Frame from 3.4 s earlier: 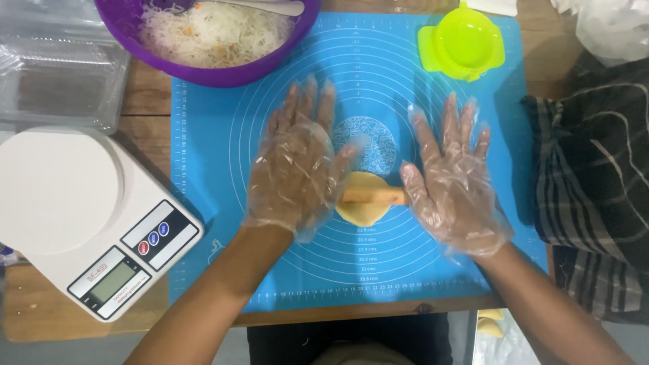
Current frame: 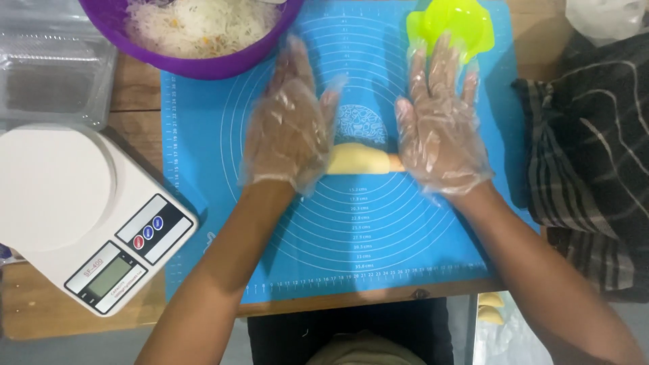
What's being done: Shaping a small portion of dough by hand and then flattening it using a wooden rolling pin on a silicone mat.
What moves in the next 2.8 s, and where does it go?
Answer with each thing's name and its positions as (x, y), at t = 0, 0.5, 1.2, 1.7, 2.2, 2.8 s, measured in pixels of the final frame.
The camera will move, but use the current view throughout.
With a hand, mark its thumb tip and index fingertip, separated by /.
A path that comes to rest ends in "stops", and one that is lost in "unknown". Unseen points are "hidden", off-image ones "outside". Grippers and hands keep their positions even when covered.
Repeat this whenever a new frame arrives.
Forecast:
wooden rolling pin: (367, 162) (363, 202) (365, 205) (375, 265) (359, 191) (362, 184)
small yellow dough piece: (357, 158) (361, 203) (365, 209) (359, 179) (350, 195) (350, 185)
left hand: (287, 48)/(299, 42) (313, 171)/(335, 136) (363, 209)/(358, 201) (350, 171)/(351, 164) (312, 158)/(295, 137) (348, 138)/(320, 76)
right hand: (396, 98)/(420, 41) (391, 177)/(402, 116) (405, 217)/(404, 200) (455, 238)/(438, 226) (414, 199)/(400, 181) (403, 161)/(418, 106)

